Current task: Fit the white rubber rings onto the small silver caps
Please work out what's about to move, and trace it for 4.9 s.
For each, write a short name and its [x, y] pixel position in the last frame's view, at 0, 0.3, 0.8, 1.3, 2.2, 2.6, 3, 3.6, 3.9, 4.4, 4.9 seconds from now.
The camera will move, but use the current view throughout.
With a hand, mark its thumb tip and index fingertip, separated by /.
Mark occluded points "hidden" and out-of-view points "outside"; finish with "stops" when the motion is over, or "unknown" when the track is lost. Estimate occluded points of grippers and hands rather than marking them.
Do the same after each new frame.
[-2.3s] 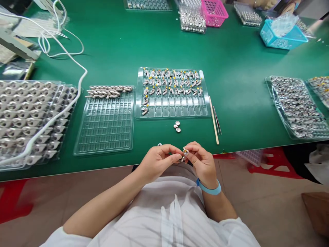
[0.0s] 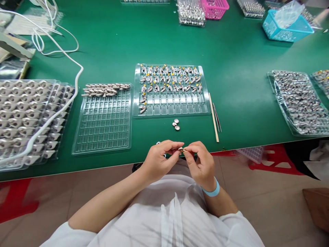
small silver cap assembly: [182, 150] [182, 150] [180, 151] [182, 156] [183, 157] [183, 158] [182, 156] [176, 153] [181, 151] stops
left hand: [179, 151]/[184, 146] [179, 150]/[184, 146] [178, 153]/[184, 145] [178, 155]/[187, 149] [177, 156]/[190, 147] [176, 155]/[190, 147] [181, 154]/[183, 149] [178, 148]/[178, 148] [181, 145]/[180, 145] [182, 148]/[182, 149] [182, 153]/[181, 153]
right hand: [187, 153]/[185, 152] [186, 154]/[183, 155] [184, 152]/[184, 154] [184, 152]/[185, 153] [186, 153]/[183, 156] [184, 152]/[185, 157] [185, 153]/[184, 156] [186, 155]/[185, 153] [178, 157]/[182, 154] [187, 152]/[187, 149] [185, 152]/[184, 149]

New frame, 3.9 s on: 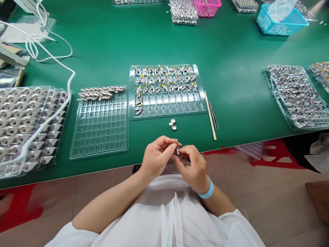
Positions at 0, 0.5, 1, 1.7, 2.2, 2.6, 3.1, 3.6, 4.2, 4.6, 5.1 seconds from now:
left hand: [177, 145]/[177, 145] [179, 148]/[179, 148] [179, 153]/[178, 153] [181, 152]/[181, 151] [179, 153]/[179, 154] [180, 154]/[182, 153] [179, 153]/[180, 154] [179, 154]/[178, 158] [177, 150]/[175, 157] stops
right hand: [175, 157]/[178, 154] [183, 152]/[184, 148] [181, 151]/[181, 149] [182, 151]/[182, 148] [181, 154]/[178, 152] [182, 154]/[176, 150] [183, 153]/[177, 151] [183, 155]/[175, 149] [179, 157]/[173, 146] [178, 157]/[173, 146] [178, 158]/[174, 148]

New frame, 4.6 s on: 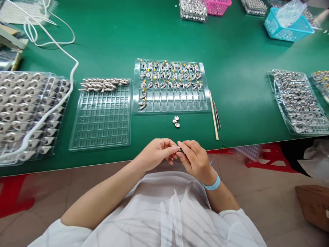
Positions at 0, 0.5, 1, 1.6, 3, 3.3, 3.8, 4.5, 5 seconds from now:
left hand: [182, 147]/[178, 153] [181, 149]/[178, 155] [181, 148]/[181, 148] [178, 150]/[185, 149] [179, 150]/[184, 146] [179, 151]/[185, 149] [178, 152]/[183, 150] [177, 154]/[184, 153] [177, 152]/[182, 151]
right hand: [181, 154]/[177, 143] [181, 156]/[179, 146] [182, 153]/[181, 146] [186, 152]/[179, 146] [185, 151]/[183, 147] stops

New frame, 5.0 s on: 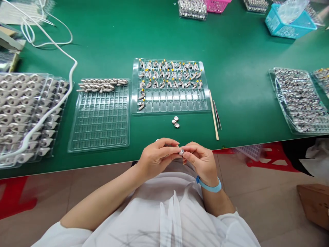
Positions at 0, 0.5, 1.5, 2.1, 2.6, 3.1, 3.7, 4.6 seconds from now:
small silver cap assembly: [181, 152] [181, 150] [180, 149] stops
left hand: [177, 153]/[181, 152] [180, 154]/[181, 150] [179, 148]/[179, 147] [178, 147]/[182, 145] [179, 147]/[182, 142] [179, 146]/[182, 141] [177, 146]/[180, 143] [181, 146]/[182, 143]

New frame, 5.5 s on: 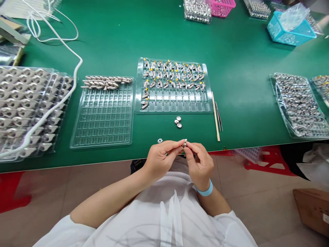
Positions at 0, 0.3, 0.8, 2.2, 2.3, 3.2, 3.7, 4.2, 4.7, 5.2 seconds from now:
small silver cap assembly: [185, 145] [184, 149] [184, 148] [182, 149] [182, 149] [185, 148] [183, 153] stops
left hand: [182, 149]/[187, 142] [183, 151]/[184, 147] [183, 151]/[183, 147] [177, 149]/[181, 146] [177, 149]/[181, 146] [179, 150]/[187, 148] [180, 153]/[184, 153] [178, 155]/[184, 156] stops
right hand: [188, 150]/[185, 144] [189, 151]/[184, 147] [188, 150]/[183, 148] [185, 153]/[183, 147] [184, 153]/[182, 147] [188, 152]/[184, 145] [187, 156]/[183, 151] [188, 155]/[183, 151] [187, 155]/[183, 150] [186, 157]/[182, 151]

